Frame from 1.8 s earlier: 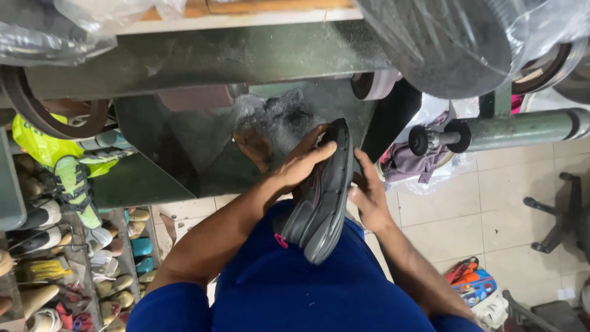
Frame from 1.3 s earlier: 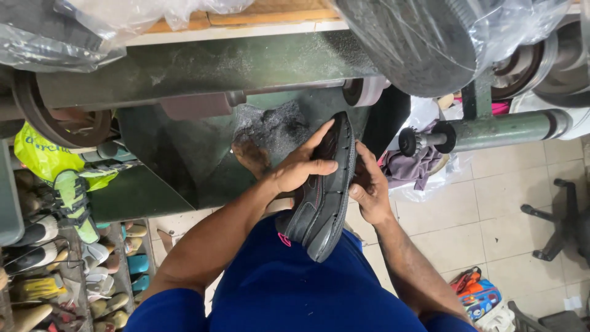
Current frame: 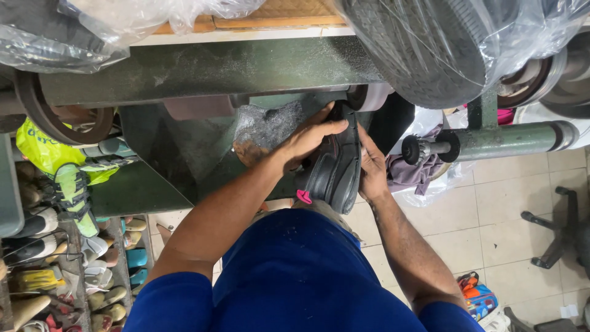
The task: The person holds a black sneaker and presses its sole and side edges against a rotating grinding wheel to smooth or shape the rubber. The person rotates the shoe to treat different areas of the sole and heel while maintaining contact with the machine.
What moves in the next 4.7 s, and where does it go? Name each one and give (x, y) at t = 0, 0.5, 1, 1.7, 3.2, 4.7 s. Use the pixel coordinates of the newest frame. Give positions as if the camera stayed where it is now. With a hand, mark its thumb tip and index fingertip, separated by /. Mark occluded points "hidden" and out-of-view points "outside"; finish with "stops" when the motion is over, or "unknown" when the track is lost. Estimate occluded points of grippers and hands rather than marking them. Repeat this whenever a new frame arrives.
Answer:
black sneaker with pink accents: (335, 160) (332, 169) (333, 177) (338, 164) (330, 152) (337, 132)
left hand: (351, 121)/(340, 98) (351, 133)/(339, 104) (352, 146)/(341, 108) (352, 123)/(336, 104) (333, 134)/(299, 105) (343, 114)/(326, 98)
right hand: (365, 145)/(358, 120) (362, 156)/(358, 126) (363, 168)/(361, 133) (366, 148)/(358, 127) (358, 169)/(355, 142) (358, 152)/(363, 119)

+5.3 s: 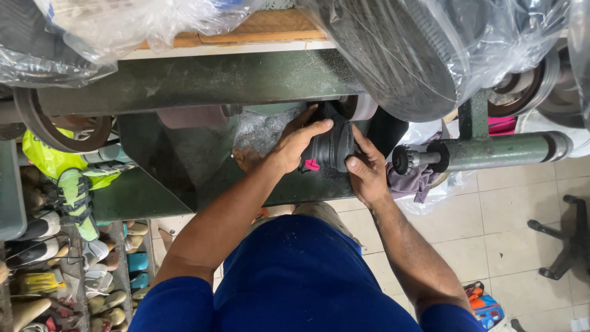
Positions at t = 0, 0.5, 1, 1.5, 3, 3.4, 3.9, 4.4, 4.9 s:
black sneaker with pink accents: (330, 140) (332, 143) (330, 148) (330, 144) (331, 151) (331, 152) (329, 144) (329, 139) (329, 135)
left hand: (334, 122)/(321, 105) (337, 126)/(323, 109) (335, 135)/(319, 113) (334, 129)/(320, 108) (332, 138)/(320, 115) (332, 142)/(319, 119) (331, 129)/(317, 112) (336, 121)/(324, 110) (338, 118)/(328, 114)
right hand: (351, 159)/(355, 129) (351, 166)/(357, 128) (351, 180)/(357, 138) (350, 172)/(358, 132) (353, 183)/(360, 139) (352, 187)/(359, 142) (351, 171)/(357, 132) (352, 154)/(355, 125) (350, 147)/(351, 124)

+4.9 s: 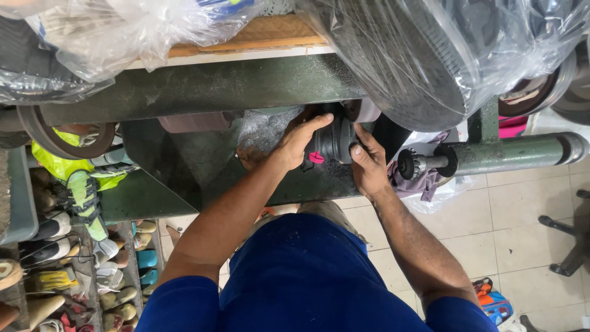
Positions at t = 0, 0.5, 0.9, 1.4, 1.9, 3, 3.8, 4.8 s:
black sneaker with pink accents: (334, 136) (333, 145) (332, 147) (333, 146) (332, 142) (321, 139) (335, 143) (336, 135)
left hand: (343, 120)/(332, 115) (339, 127)/(324, 108) (336, 133)/(319, 110) (337, 131)/(322, 110) (342, 121)/(326, 109) (310, 107)/(308, 118) (337, 167)/(336, 123) (340, 156)/(331, 116)
right hand: (355, 148)/(355, 124) (356, 170)/(360, 131) (352, 184)/(359, 135) (352, 179)/(361, 134) (352, 163)/(355, 127) (338, 152)/(341, 130) (347, 170)/(359, 133) (349, 151)/(354, 124)

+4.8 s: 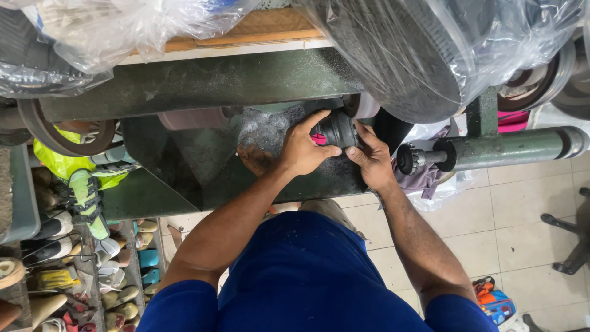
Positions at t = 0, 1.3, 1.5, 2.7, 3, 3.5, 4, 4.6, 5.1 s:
black sneaker with pink accents: (336, 132) (335, 136) (334, 137) (330, 146) (326, 154) (325, 154) (327, 146) (323, 156) (321, 161)
left hand: (340, 153)/(330, 113) (340, 157)/(330, 116) (339, 152)/(328, 115) (336, 153)/(327, 115) (335, 147)/(325, 114) (330, 156)/(325, 117) (333, 157)/(331, 120) (334, 151)/(333, 117) (334, 138)/(331, 108)
right hand: (349, 148)/(353, 121) (348, 152)/(355, 124) (348, 146)/(354, 123) (348, 152)/(356, 126) (346, 147)/(352, 125) (338, 168)/(353, 129) (339, 163)/(354, 126) (341, 159)/(355, 126) (340, 151)/(352, 120)

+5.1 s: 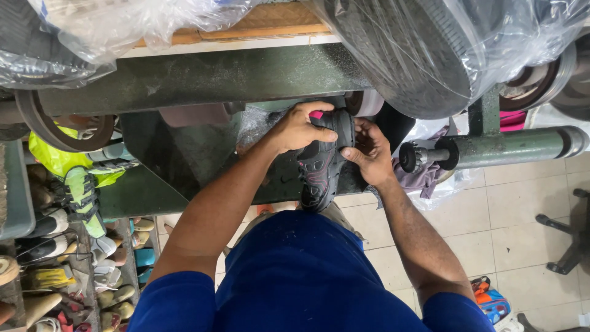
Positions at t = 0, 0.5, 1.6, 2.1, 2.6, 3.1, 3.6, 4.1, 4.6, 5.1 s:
black sneaker with pink accents: (323, 159) (324, 156) (323, 160) (321, 162) (321, 165) (320, 167) (319, 170) (318, 172) (320, 175) (322, 177)
left hand: (336, 136)/(333, 106) (336, 151)/(337, 116) (336, 136)/(333, 108) (337, 140)/(335, 112) (337, 140)/(335, 112) (338, 125)/(331, 106) (339, 135)/(333, 110) (340, 134)/(335, 110) (336, 120)/(332, 113) (339, 124)/(336, 119)
right hand: (342, 149)/(354, 118) (342, 161)/(356, 124) (342, 148)/(353, 118) (344, 152)/(354, 122) (345, 154)/(355, 124) (345, 138)/(353, 119) (344, 150)/(354, 125) (348, 150)/(357, 126) (346, 137)/(354, 124) (346, 140)/(354, 125)

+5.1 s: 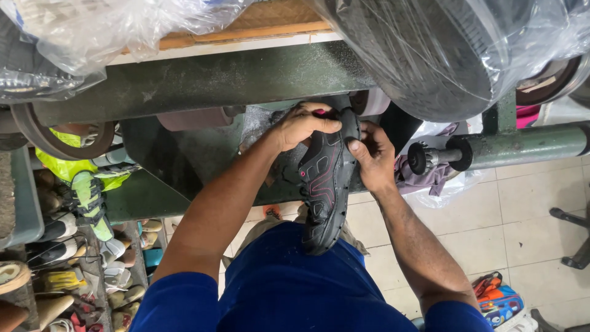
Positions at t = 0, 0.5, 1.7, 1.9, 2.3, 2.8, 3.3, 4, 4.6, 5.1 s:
black sneaker with pink accents: (327, 178) (328, 183) (326, 196) (325, 192) (323, 190) (322, 182) (296, 165) (306, 171) (309, 173) (312, 173)
left hand: (344, 123)/(341, 118) (343, 122)/(340, 118) (347, 128)/(346, 128) (344, 123)/(343, 123) (349, 120)/(345, 122) (346, 126)/(343, 121) (335, 121)/(327, 115) (334, 143)/(332, 111) (337, 138)/(333, 110) (338, 121)/(331, 105)
right hand: (352, 140)/(359, 123) (366, 144)/(358, 126) (367, 156)/(360, 137) (366, 153)/(359, 134) (366, 149)/(359, 132) (363, 140)/(355, 127) (335, 150)/(347, 131) (346, 156)/(354, 126) (349, 155)/(355, 127) (354, 141)/(353, 121)

